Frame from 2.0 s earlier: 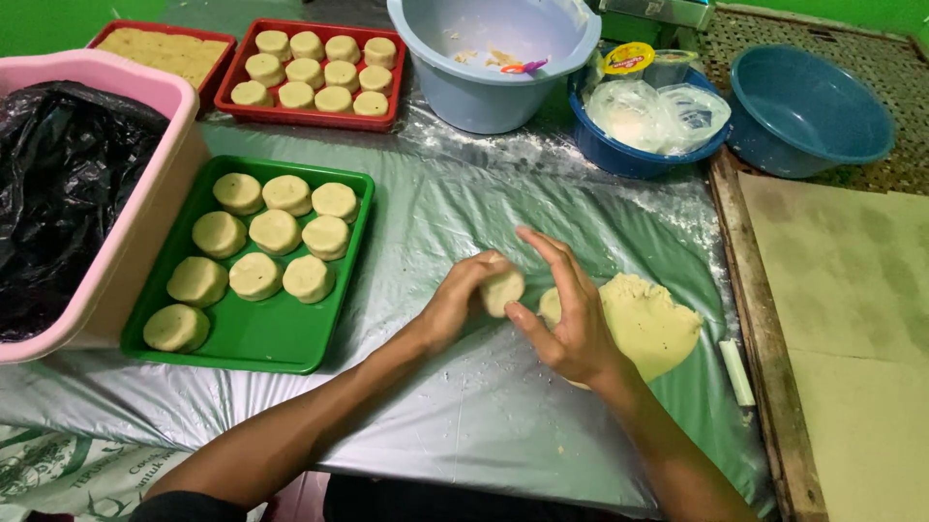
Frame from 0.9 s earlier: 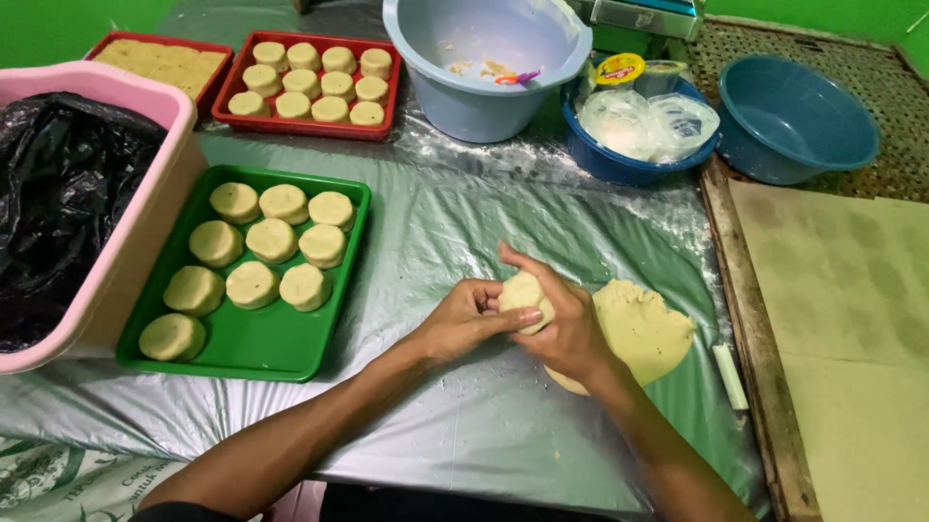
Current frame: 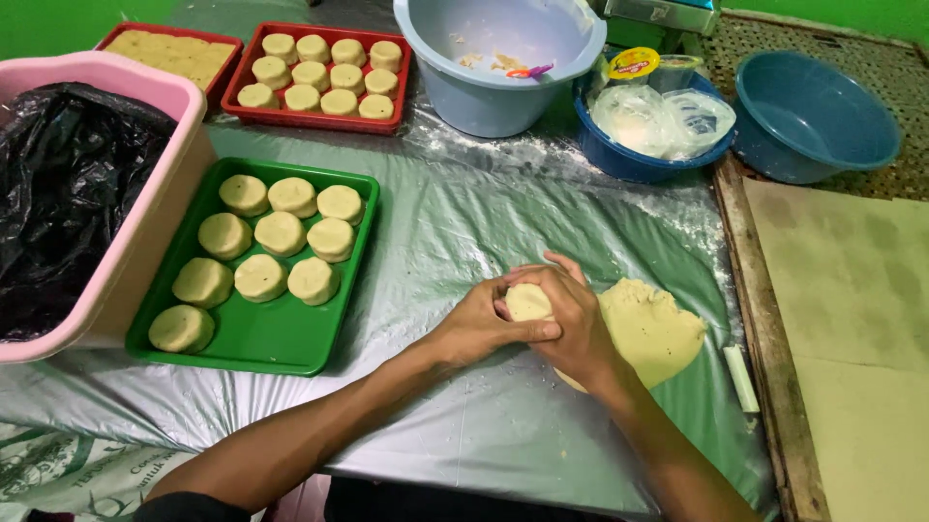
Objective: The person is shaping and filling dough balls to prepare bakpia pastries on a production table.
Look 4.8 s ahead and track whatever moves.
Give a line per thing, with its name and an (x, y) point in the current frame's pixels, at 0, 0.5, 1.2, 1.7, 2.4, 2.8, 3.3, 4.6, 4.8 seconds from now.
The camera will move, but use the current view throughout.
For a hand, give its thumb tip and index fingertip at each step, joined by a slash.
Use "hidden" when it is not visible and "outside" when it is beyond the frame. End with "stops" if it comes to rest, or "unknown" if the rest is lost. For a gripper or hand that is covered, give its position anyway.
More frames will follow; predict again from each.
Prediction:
left hand: (552, 336)/(536, 307) (546, 335)/(533, 325) (545, 329)/(534, 319) (544, 322)/(538, 307) (543, 335)/(542, 307) (544, 319)/(530, 268) (537, 326)/(524, 255) (541, 326)/(508, 256) (540, 325)/(516, 251)
right hand: (503, 310)/(513, 289) (503, 332)/(495, 277) (499, 330)/(487, 276) (492, 333)/(483, 281) (498, 328)/(483, 285) (493, 324)/(493, 302) (499, 330)/(495, 287) (514, 315)/(515, 289) (517, 315)/(525, 287)

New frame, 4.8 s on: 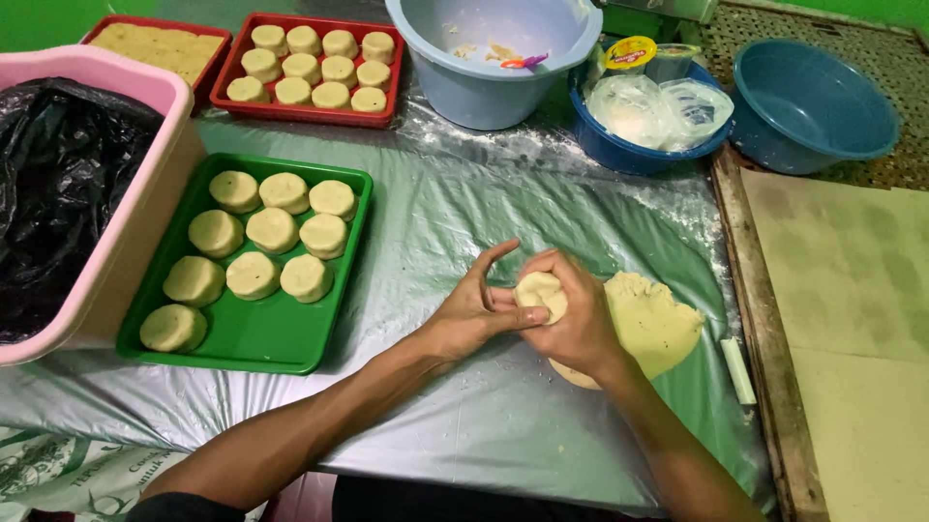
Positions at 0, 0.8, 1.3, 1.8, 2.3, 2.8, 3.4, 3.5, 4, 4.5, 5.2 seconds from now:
small round yellow dough piece: (540, 297) (534, 305) (529, 307) (534, 307) (527, 311) (529, 310) (551, 305) (537, 312) (519, 309) (508, 311) (475, 280)
left hand: (539, 319)/(514, 244) (535, 313)/(523, 251) (530, 314)/(529, 259) (527, 303)/(531, 257) (529, 305)/(531, 261) (527, 307)/(524, 248) (504, 258)/(529, 272) (518, 272)/(540, 277) (533, 294)/(519, 243) (548, 328)/(540, 313) (517, 267)/(486, 312)
right hand: (515, 309)/(523, 281) (505, 324)/(495, 281) (502, 326)/(493, 284) (501, 325)/(495, 284) (506, 327)/(493, 287) (505, 319)/(497, 284) (515, 296)/(527, 293) (502, 307)/(516, 294) (487, 335)/(497, 254) (490, 322)/(498, 293) (494, 344)/(515, 242)

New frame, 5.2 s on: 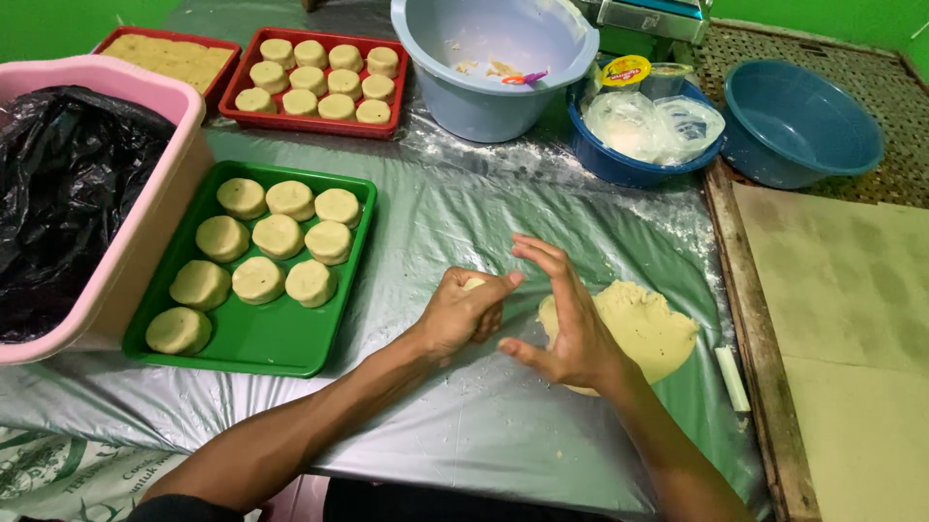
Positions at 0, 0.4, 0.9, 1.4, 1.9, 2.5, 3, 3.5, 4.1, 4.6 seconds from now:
small round yellow dough piece: (475, 287) (488, 304) (505, 313) (522, 322) (490, 315) (491, 301) (519, 302) (525, 307) (521, 314) (527, 306)
left hand: (516, 275)/(486, 318) (510, 277)/(493, 316) (483, 249)/(537, 272) (490, 265)/(534, 272) (516, 263)/(507, 308) (488, 237)/(509, 275) (535, 315)/(531, 289) (544, 335)/(535, 301) (546, 323)/(543, 315) (550, 328)/(536, 310)
right hand: (494, 348)/(514, 250) (490, 342)/(507, 259) (538, 280)/(537, 294) (518, 313)/(506, 321) (485, 307)/(507, 246) (465, 348)/(488, 251) (507, 304)/(498, 274) (499, 316)/(494, 274) (494, 335)/(493, 270) (491, 312)/(492, 285)

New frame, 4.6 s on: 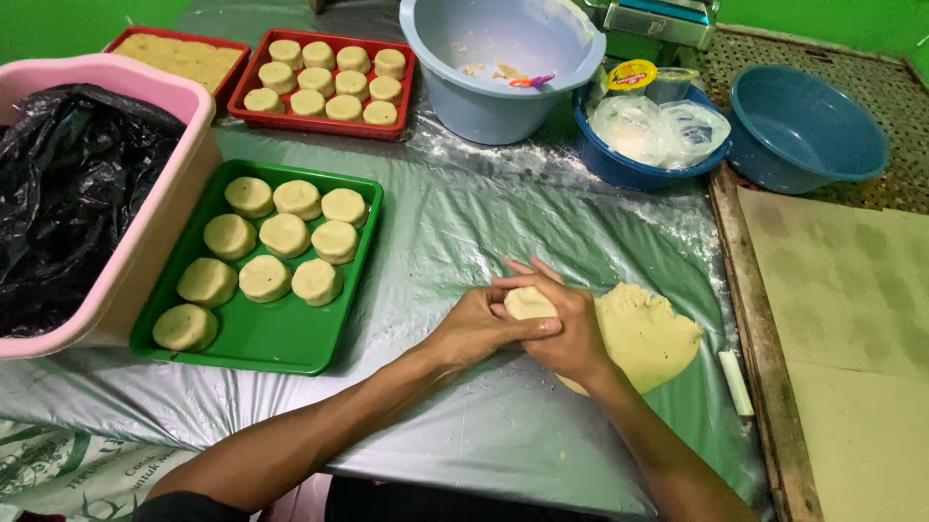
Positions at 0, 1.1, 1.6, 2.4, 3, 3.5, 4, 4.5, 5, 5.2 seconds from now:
left hand: (552, 328)/(539, 310) (543, 300)/(540, 312) (545, 320)/(538, 327) (534, 293)/(532, 298) (541, 317)/(537, 310) (537, 309)/(528, 315) (535, 293)/(539, 298) (537, 302)/(536, 309) (540, 298)/(537, 302) (534, 306)/(527, 315)
right hand: (494, 311)/(495, 285) (496, 334)/(502, 270) (493, 336)/(504, 295) (492, 334)/(503, 248) (497, 325)/(495, 260) (491, 307)/(499, 289) (504, 314)/(505, 264) (495, 318)/(501, 298) (503, 312)/(498, 273) (498, 298)/(505, 284)

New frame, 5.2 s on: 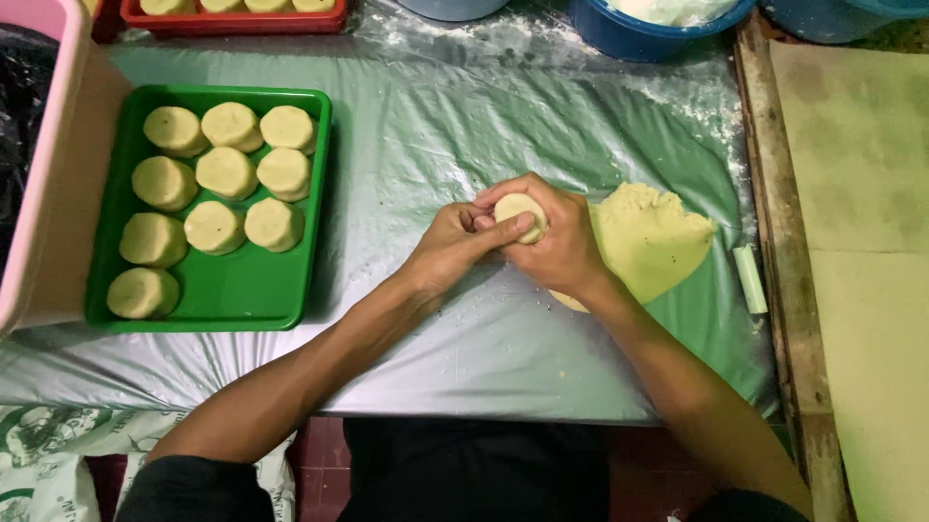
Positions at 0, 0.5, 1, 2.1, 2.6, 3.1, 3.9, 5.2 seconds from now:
small round yellow dough piece: (520, 218) (501, 221) (513, 227) (511, 229) (509, 226) (500, 232) stops
left hand: (522, 224)/(516, 234) (513, 218)/(516, 205) (531, 253)/(533, 220) (509, 234)/(522, 219) (524, 251)/(526, 230) (528, 235)/(528, 220) (524, 241)/(503, 183) (532, 231)/(529, 220)
right hand: (477, 219)/(484, 201) (484, 242)/(476, 174) (471, 244)/(470, 196) (477, 243)/(470, 197) (480, 242)/(469, 194) (483, 263)/(469, 179) (483, 256)/(475, 164) (480, 260)/(466, 179)

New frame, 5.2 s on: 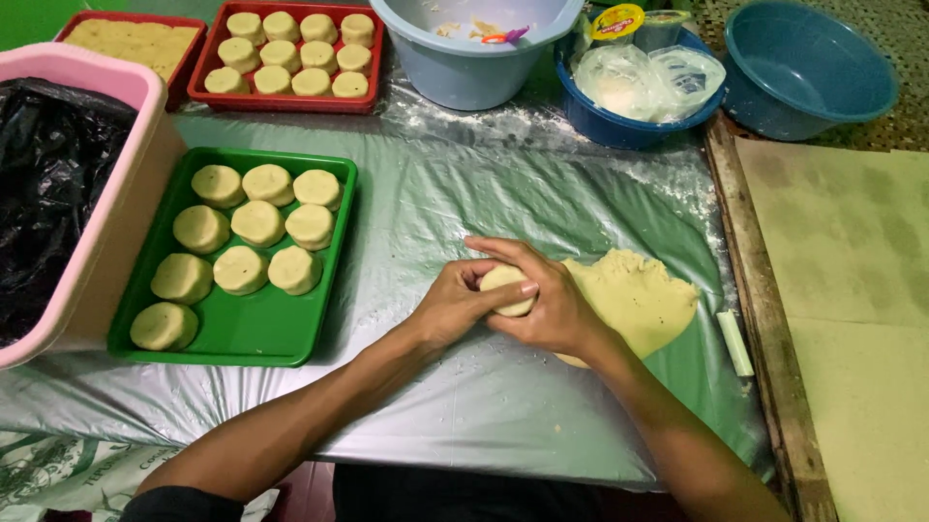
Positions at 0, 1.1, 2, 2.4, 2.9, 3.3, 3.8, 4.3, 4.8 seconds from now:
small round yellow dough piece: (507, 290) (519, 283) (510, 284) (512, 290) (510, 258) (508, 266) (508, 282) stops
left hand: (531, 289)/(528, 279) (531, 301)/(528, 274) (532, 294)/(525, 286) (534, 313)/(527, 295) (534, 284)/(507, 250) (501, 254)/(514, 259) (524, 275)/(519, 288) (518, 266)/(525, 285) (510, 256)/(528, 275)
right hand: (484, 313)/(475, 242) (488, 300)/(494, 238) (485, 300)/(485, 263) (484, 302)/(479, 263) (509, 279)/(504, 233) (494, 282)/(510, 226) (488, 299)/(490, 247) (484, 299)/(487, 251) (517, 281)/(487, 247)

